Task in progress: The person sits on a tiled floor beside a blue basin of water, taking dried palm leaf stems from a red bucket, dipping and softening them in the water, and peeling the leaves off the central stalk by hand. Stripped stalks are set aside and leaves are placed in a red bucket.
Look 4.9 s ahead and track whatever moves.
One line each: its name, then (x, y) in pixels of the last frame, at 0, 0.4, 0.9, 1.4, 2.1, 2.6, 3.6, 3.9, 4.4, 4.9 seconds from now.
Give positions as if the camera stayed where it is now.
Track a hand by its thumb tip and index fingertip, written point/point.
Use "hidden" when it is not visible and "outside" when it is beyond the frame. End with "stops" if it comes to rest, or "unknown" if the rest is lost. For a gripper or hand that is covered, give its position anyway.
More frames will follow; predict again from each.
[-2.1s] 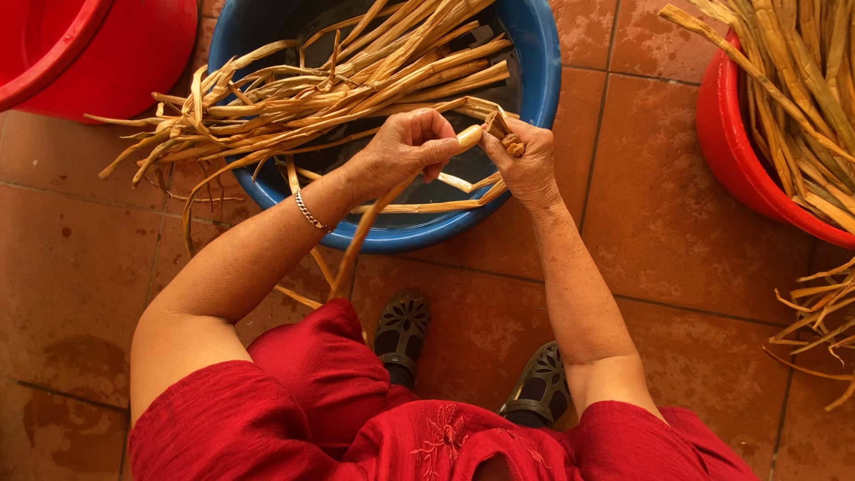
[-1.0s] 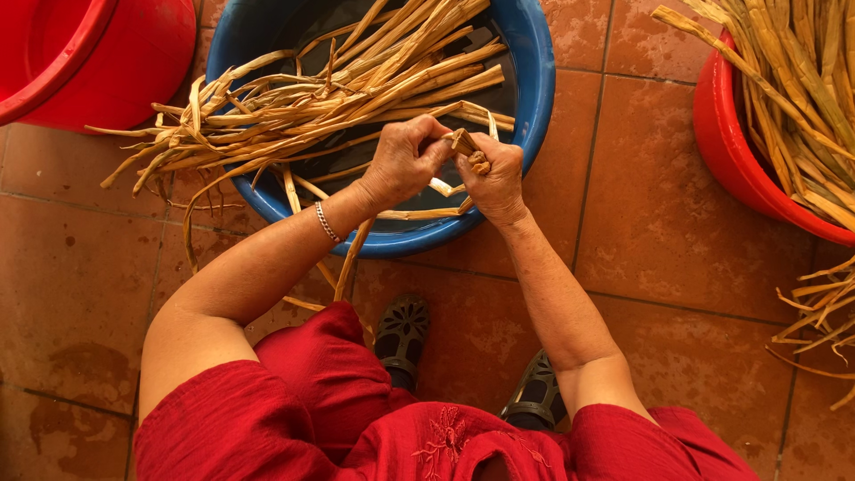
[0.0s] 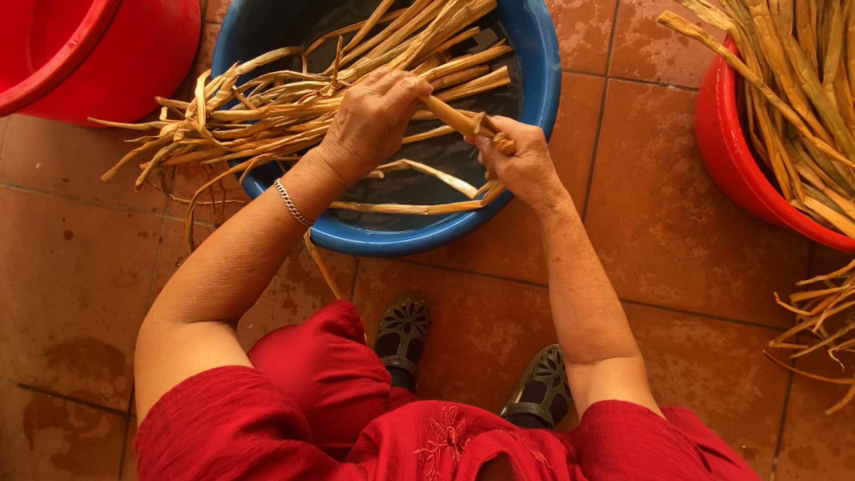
bunch of dried palm stalks: (486, 195) (488, 197) (488, 200) (480, 204) (493, 171) (473, 173) (464, 155) (473, 148) (521, 132) (554, 117)
single dried palm stalk: (367, 100) (382, 185) (372, 194) (373, 221) (376, 173) (372, 186) (418, 190) (445, 176) (490, 190) (486, 185)
left hand: (423, 100)/(424, 84) (445, 122)/(443, 136) (442, 142)/(441, 148) (465, 163)/(472, 135) (412, 88)/(424, 73) (415, 162)/(429, 128) (497, 138)/(491, 154) (490, 167)/(484, 171) (470, 199)/(463, 199) (384, 219)/(379, 213)
right hand: (477, 141)/(469, 138) (481, 128)/(479, 125) (476, 135)/(474, 129) (474, 141)/(476, 136) (514, 99)/(505, 87) (544, 92)/(529, 88) (562, 82)/(549, 87) (634, 64)/(618, 70) (715, 59)/(696, 59) (834, 63)/(818, 67)

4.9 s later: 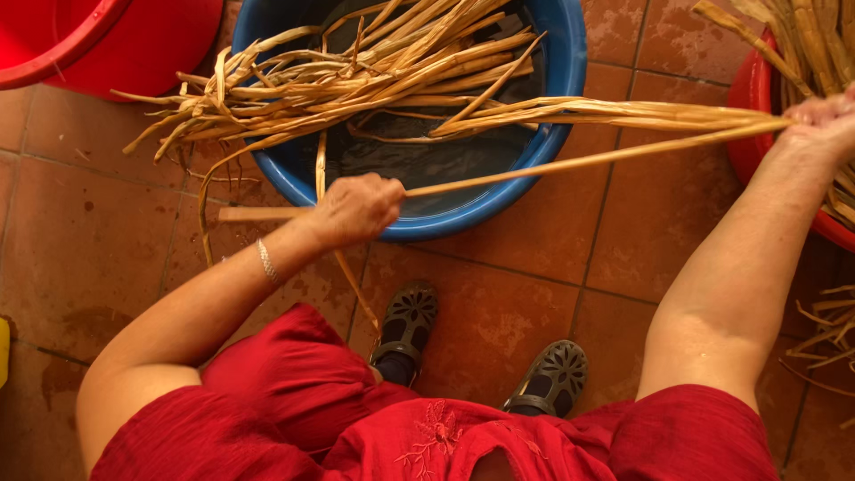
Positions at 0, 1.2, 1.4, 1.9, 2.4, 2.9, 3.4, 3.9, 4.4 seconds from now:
bunch of dried palm stalks: (574, 111) (448, 184) (448, 195) (482, 161) (490, 158) (482, 176) (472, 184) (468, 187) (460, 191)
single dried palm stalk: hidden hidden hidden (395, 96) (406, 98) (390, 81) (382, 161) (375, 144) (380, 158)
left hand: (397, 206)/(392, 200) (412, 223)/(424, 190) (433, 123)/(431, 127) (442, 66)/(444, 62) (450, 93)/(453, 86) (455, 73)/(461, 60) (459, 110)/(456, 116) (452, 122)/(448, 120) (484, 155)/(495, 126)
right hand: outside (479, 154)/(485, 140) (473, 135)/(488, 135) (557, 84)/(562, 84) (560, 84)/(553, 44) (518, 120)/(511, 123) (505, 118)/(496, 108) (499, 127)/(498, 127) (494, 136)/(494, 125)

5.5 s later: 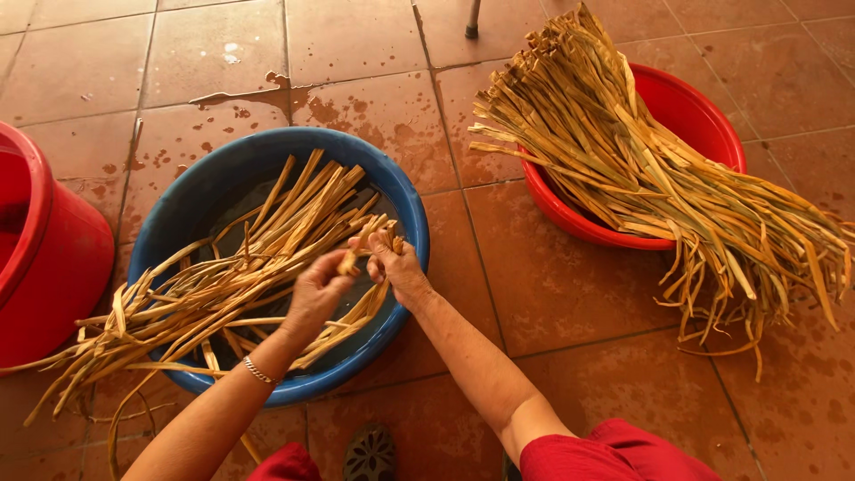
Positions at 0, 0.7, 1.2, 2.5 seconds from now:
bunch of dried palm stalks: (354, 317) (369, 292) (395, 260) (362, 269)
single dried palm stalk: (327, 281) (343, 307) (360, 302) hidden
left hand: (350, 276)/(352, 252) (384, 258)/(389, 270) (398, 279)/(393, 289) (331, 352)/(333, 305)
right hand: (377, 231)/(366, 234) (394, 217)/(386, 222) (469, 171)/(460, 181) (355, 222)/(351, 227)

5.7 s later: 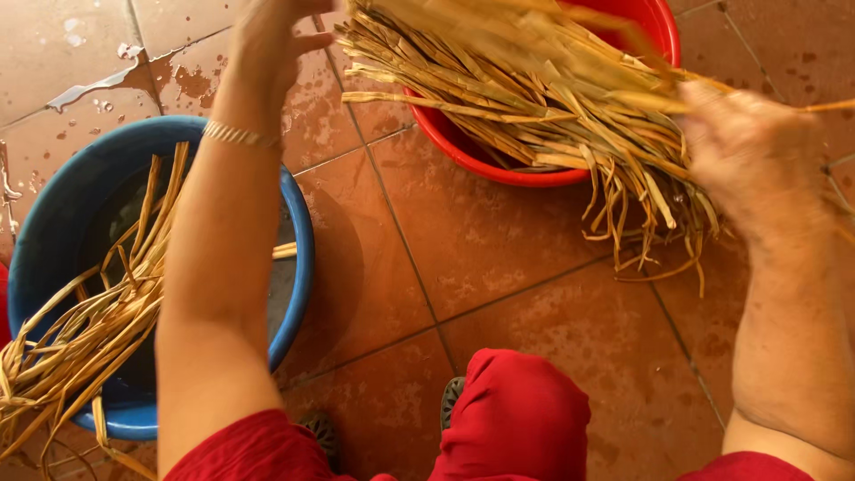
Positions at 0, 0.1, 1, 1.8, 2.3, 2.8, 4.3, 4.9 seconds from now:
bunch of dried palm stalks: (615, 73) (637, 54) (559, 89) (499, 63) (499, 63) hidden hidden hidden
thick dried palm stalk: hidden hidden (175, 298) (205, 310) (155, 318) (218, 334) (275, 298) (267, 292)
right hand: (681, 117)/(683, 101) (701, 82)/(702, 68) (530, 153)/(532, 125) (326, 224)/(286, 198) (323, 241)/(307, 224) (327, 224)/(329, 221) (301, 246)/(313, 242) (311, 238)/(316, 240)

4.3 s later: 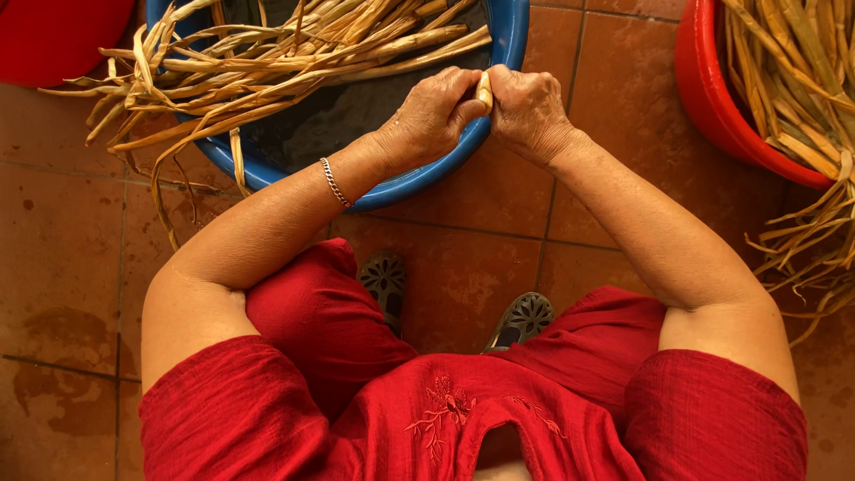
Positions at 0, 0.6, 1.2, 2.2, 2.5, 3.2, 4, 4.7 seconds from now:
thick dried palm stalk: (427, 127) (417, 116) (332, 75) (378, 104) (308, 102) (431, 133) (360, 138) (308, 28)
left hand: (483, 106)/(482, 87) (472, 87)/(464, 77) (419, 64)/(425, 47) (450, 82)/(446, 59) (460, 76)/(456, 70) (494, 111)/(504, 68) (470, 83)/(462, 63) (444, 69)/(444, 61)
right hand: (481, 87)/(495, 91) (490, 85)/(492, 91) (529, 88)/(515, 80) (505, 99)/(499, 79) (505, 97)/(500, 98) (511, 74)/(506, 77) (503, 78)/(498, 80) (505, 94)/(497, 103)

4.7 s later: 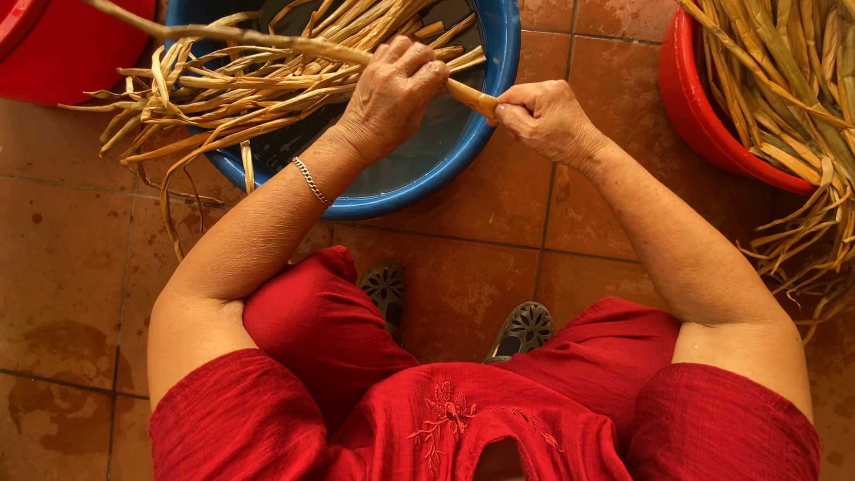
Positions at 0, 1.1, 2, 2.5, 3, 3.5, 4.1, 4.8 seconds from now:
thick dried palm stalk: (314, 47) (424, 134) (373, 136) (356, 97) (346, 87) (364, 88) (397, 135) (368, 91)
left hand: (441, 84)/(441, 76) (478, 126)/(487, 89) (473, 104)/(469, 98) (456, 105)/(463, 91) (441, 85)/(436, 83) (442, 81)/(438, 68) (453, 99)/(463, 92) (468, 107)/(465, 103)
right hand: (499, 107)/(492, 117) (497, 91)/(500, 96) (478, 106)/(488, 119) (488, 102)/(480, 87) (493, 94)/(488, 103) (477, 103)/(479, 97) (473, 97)/(472, 102) (469, 99)/(471, 108)

